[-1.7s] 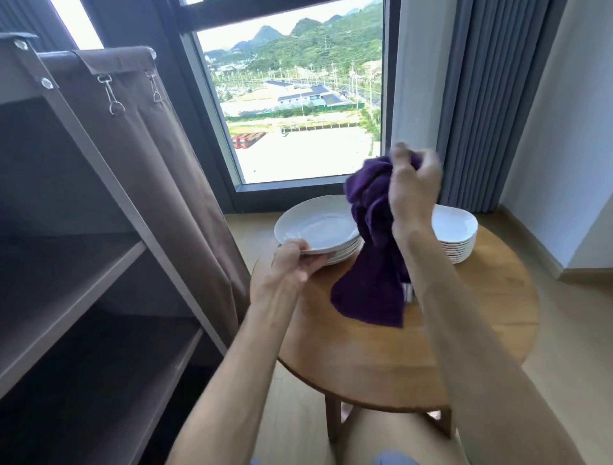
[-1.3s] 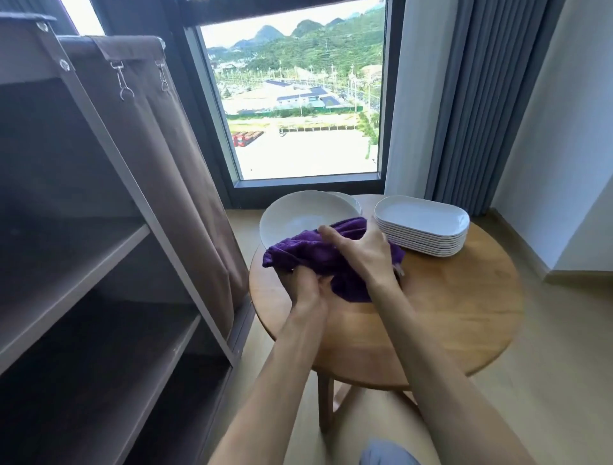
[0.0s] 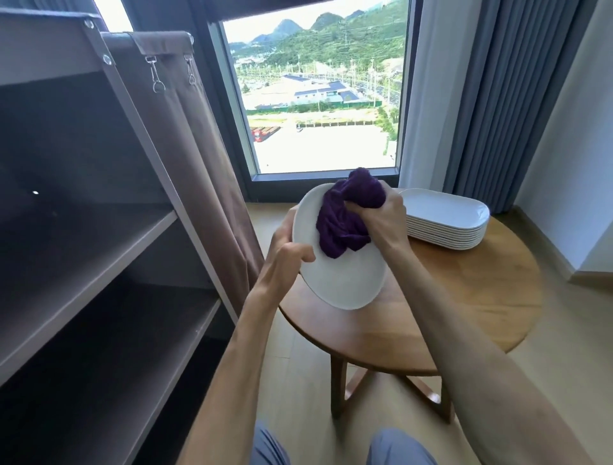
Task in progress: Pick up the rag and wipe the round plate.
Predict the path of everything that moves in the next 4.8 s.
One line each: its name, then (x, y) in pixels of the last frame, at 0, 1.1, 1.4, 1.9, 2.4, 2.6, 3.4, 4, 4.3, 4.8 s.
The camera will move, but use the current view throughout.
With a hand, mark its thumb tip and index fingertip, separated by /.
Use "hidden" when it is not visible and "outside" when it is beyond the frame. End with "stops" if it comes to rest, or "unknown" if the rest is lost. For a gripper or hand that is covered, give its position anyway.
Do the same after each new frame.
purple rag: (345, 213) (344, 256) (341, 232) (346, 287) (369, 272) (356, 251) (371, 274) (365, 261) (381, 259) (398, 259)
round white plate: (340, 247) (322, 237) (342, 249) (324, 240) (339, 264) (347, 259) (304, 243) (324, 264) (334, 264) (358, 240)
left hand: (317, 256)/(322, 209) (311, 237)/(299, 205) (328, 233)/(317, 213) (302, 234)/(315, 237) (321, 249)/(314, 231) (337, 241)/(322, 220) (283, 250)/(283, 228) (294, 270)/(299, 253) (302, 273)/(302, 253) (364, 301)/(374, 264)
right hand: (343, 205)/(358, 190) (338, 226)/(346, 224) (344, 197)/(354, 201) (313, 265)/(321, 263) (358, 243)/(364, 242) (345, 216)/(353, 216) (373, 230)/(380, 240) (363, 245)/(379, 225) (377, 240)/(377, 235) (390, 252)/(386, 247)

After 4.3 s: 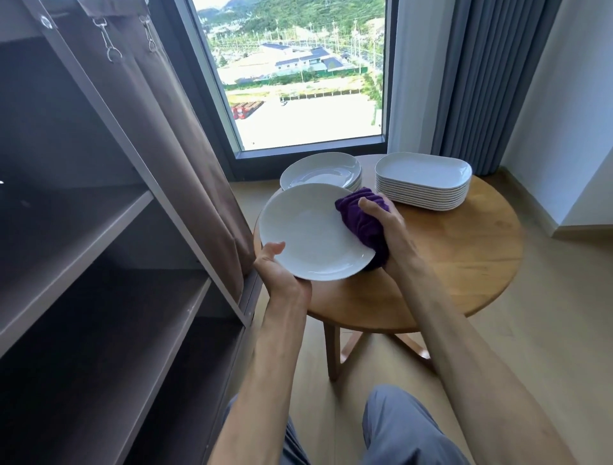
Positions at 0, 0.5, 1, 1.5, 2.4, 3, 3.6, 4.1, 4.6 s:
purple rag: (364, 224) (381, 223) (378, 180) (377, 193) (374, 177) (398, 214) (357, 179) (390, 218) (349, 181)
round white plate: (316, 232) (342, 208) (353, 204) (325, 210) (344, 224) (340, 220) (332, 222) (331, 208) (336, 222)
left hand: (285, 243)/(284, 224) (348, 266)/(356, 230) (358, 229)/(328, 246) (306, 210)/(307, 199) (331, 206)/(324, 203) (315, 244)/(314, 228) (310, 212)/(304, 208) (308, 232)/(306, 219) (340, 213)/(312, 196)
right hand: (358, 205)/(360, 200) (373, 217)/(369, 213) (390, 142)/(366, 151) (372, 148)/(356, 162) (364, 145)/(366, 171) (396, 167)/(386, 181) (352, 148)/(356, 172) (398, 171)/(383, 182) (337, 156)/(351, 168)

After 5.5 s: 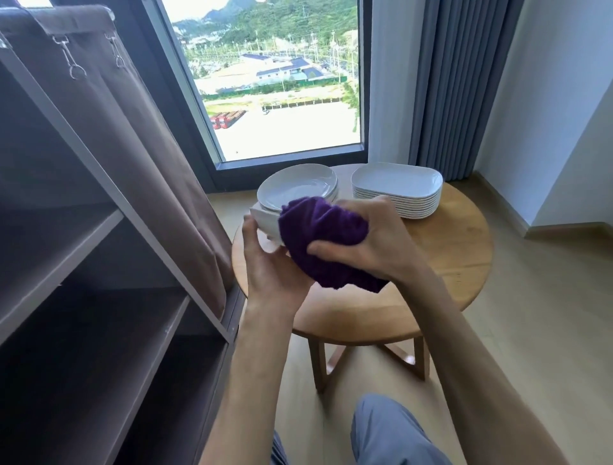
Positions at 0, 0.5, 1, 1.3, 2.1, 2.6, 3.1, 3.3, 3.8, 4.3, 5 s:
purple rag: (321, 238) (290, 263) (296, 220) (305, 217) (302, 254) (315, 230) (342, 277) (323, 259) (327, 236) (333, 276) (358, 230)
round white plate: (292, 230) (296, 238) (300, 247) (269, 231) (283, 236) (276, 234) (283, 232) (297, 235) (287, 229) (299, 227) (288, 253)
right hand: (307, 243)/(329, 240) (265, 237)/(302, 246) (275, 195)/(298, 205) (291, 194)/(313, 205) (252, 233)/(293, 235) (287, 200)/(310, 204) (291, 269)/(313, 256) (273, 238)/(305, 240) (302, 207)/(326, 210) (287, 255)/(314, 250) (348, 181)/(340, 194)

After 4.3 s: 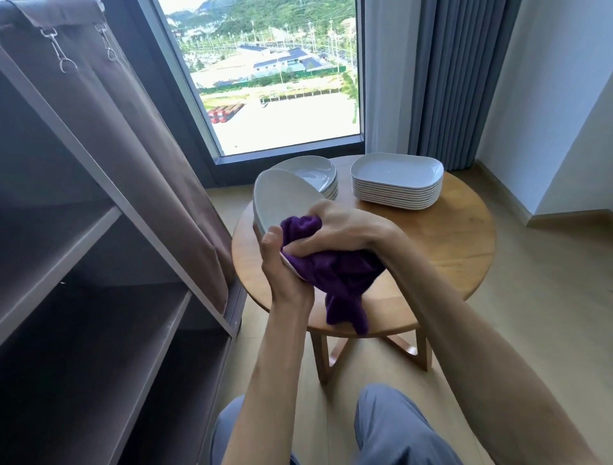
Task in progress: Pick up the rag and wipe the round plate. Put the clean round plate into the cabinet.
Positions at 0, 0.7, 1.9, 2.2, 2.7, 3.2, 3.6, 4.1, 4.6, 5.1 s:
purple rag: (333, 268) (358, 222) (363, 243) stops
round white plate: (297, 221) (286, 246) (132, 234) outside hidden hidden hidden outside hidden hidden
left hand: (287, 223)/(293, 208) (243, 250)/(264, 222) (63, 231)/(63, 224) outside unknown
right hand: (285, 249)/(313, 243) (347, 173)/(339, 186) (209, 185)/(209, 197) (28, 218)/(39, 237) outside outside outside outside outside (306, 215)/(304, 215)

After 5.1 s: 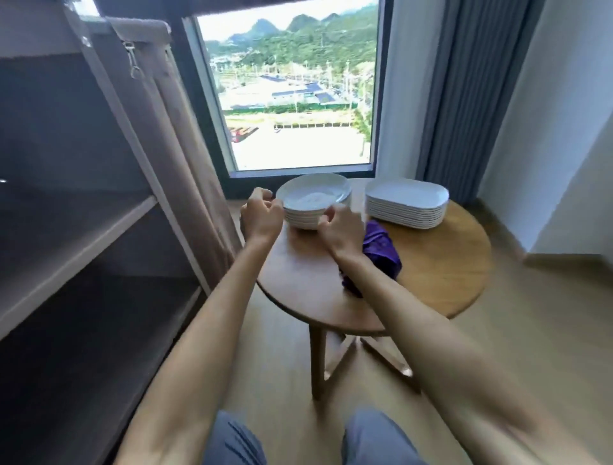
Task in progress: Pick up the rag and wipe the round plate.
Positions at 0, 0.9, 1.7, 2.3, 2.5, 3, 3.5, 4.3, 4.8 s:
purple rag: (376, 254) (369, 256) (323, 208) (317, 230) (326, 222) (325, 209) (287, 194) (304, 193) (284, 201)
round white plate: (313, 192) (313, 189) (305, 201) (296, 224) (299, 221) (303, 230) (317, 220) (291, 201) (293, 209)
left hand: (275, 201)/(271, 197) (281, 196)/(280, 201) (301, 227)/(290, 206) (298, 259)/(285, 241) (288, 245)/(266, 216) (292, 262)/(289, 233) (284, 200)/(293, 193) (293, 212)/(269, 191) (274, 199)/(279, 186)
right hand: (325, 218)/(323, 220) (365, 204)/(376, 204) (302, 183)/(302, 185) (310, 239)/(330, 218) (325, 229)/(330, 224) (329, 214)/(332, 198) (291, 199)/(287, 170) (307, 172)/(318, 163) (282, 180)/(282, 195)

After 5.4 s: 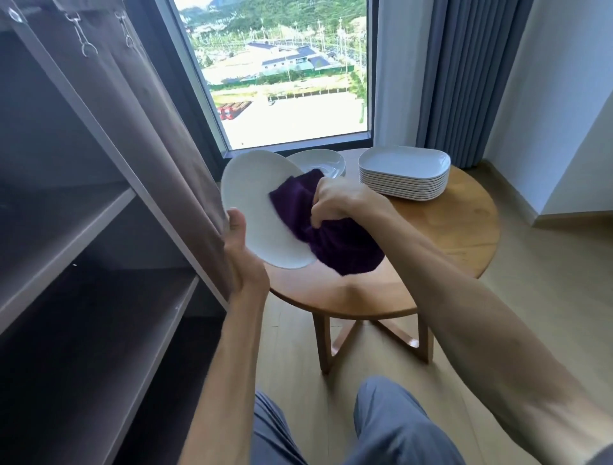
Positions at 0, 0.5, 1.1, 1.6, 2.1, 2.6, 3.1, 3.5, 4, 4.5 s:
purple rag: (326, 225) (300, 182) (309, 234) (357, 225) (331, 216) (344, 208) (345, 192) (358, 212) (365, 225) (336, 209)
round white plate: (273, 208) (294, 211) (269, 185) (264, 203) (264, 199) (302, 186) (324, 203) (314, 218) (320, 208) (307, 243)
left hand: (234, 207)/(249, 197) (279, 193)/(276, 177) (236, 185)/(252, 177) (223, 201)/(239, 190) (260, 219)/(253, 200) (318, 214)/(281, 175) (339, 212)/(320, 219) (314, 209)/(311, 199) (311, 197)/(312, 192) (297, 201)/(297, 208)
right hand: (316, 225)/(320, 218) (289, 171)/(292, 178) (276, 235)/(280, 233) (352, 187)/(348, 192) (318, 187)/(325, 178) (334, 206)/(327, 203) (355, 115)/(328, 122) (337, 134)/(330, 163) (353, 167)/(344, 181) (300, 160)/(320, 194)

